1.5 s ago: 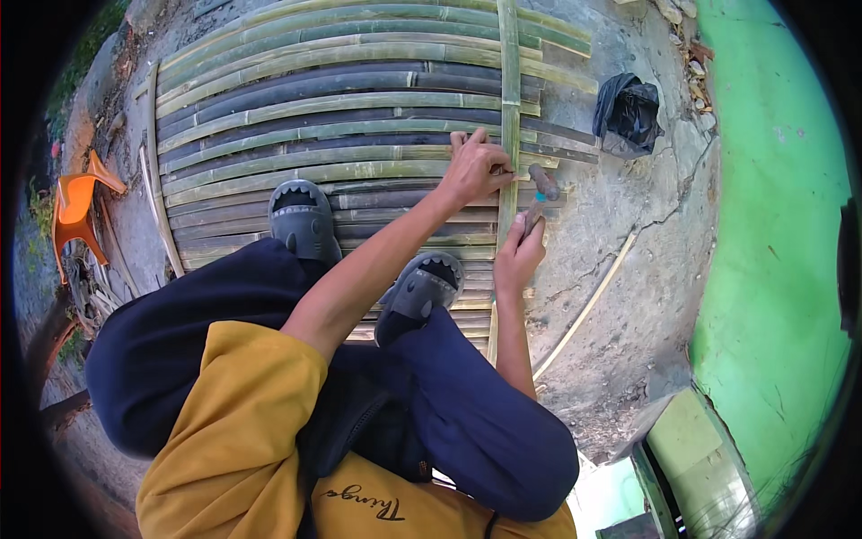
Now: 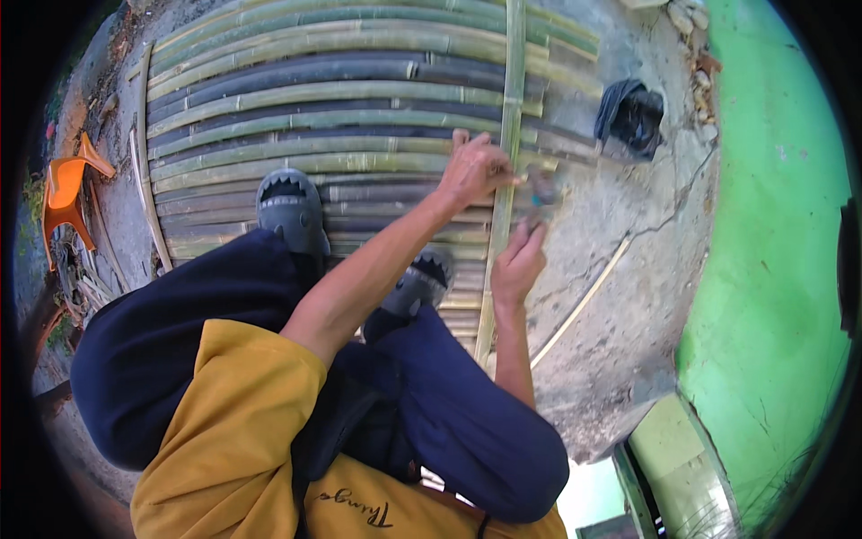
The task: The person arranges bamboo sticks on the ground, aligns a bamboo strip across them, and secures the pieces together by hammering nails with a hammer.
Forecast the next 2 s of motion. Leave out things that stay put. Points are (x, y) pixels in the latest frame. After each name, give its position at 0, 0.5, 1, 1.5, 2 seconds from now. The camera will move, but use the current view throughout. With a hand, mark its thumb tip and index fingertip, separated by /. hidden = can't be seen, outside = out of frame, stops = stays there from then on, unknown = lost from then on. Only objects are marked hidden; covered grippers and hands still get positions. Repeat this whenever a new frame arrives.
hammer with teal collar: (536, 202) (527, 196) (560, 230) (562, 211) (536, 265)
left hand: (516, 176)/(508, 169) (520, 182)/(509, 173) (522, 178)/(510, 167) (514, 182)/(507, 168) (481, 226)/(496, 202)
right hand: (518, 221)/(524, 213) (523, 220)/(525, 222) (528, 218)/(532, 215) (538, 225)/(535, 224) (523, 267)/(523, 274)

